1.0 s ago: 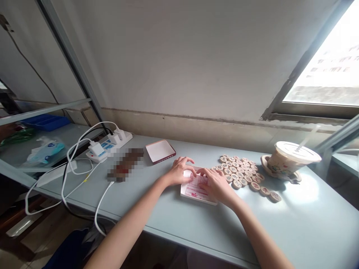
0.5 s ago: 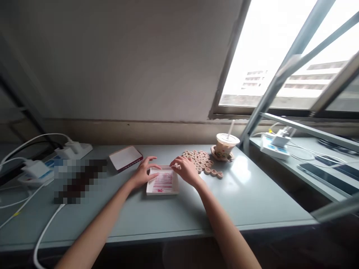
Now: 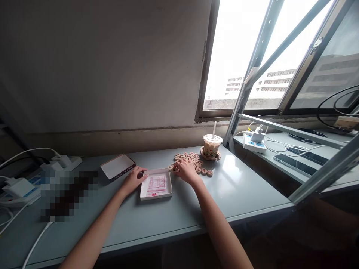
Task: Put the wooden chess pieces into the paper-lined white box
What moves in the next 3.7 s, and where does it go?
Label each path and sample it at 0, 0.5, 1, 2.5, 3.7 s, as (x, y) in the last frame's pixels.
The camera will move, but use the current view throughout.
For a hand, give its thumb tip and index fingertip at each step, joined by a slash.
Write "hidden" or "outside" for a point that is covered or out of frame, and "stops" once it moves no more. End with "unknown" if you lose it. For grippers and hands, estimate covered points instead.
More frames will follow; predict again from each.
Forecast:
round wooden chess piece: (171, 168) (151, 180) (150, 179) (146, 178) (146, 178)
round wooden chess piece: hidden hidden (171, 170) (154, 179) (151, 179)
round wooden chess piece: hidden hidden hidden (173, 171) (157, 178)
left hand: (147, 174)/(148, 171) (152, 176)/(154, 181) (153, 181)/(155, 178) (153, 176)/(152, 175) (101, 187)/(90, 176)
right hand: (174, 172)/(175, 169) (153, 184)/(154, 180) (171, 171)/(169, 168) (172, 168)/(171, 165) (160, 177)/(161, 180)

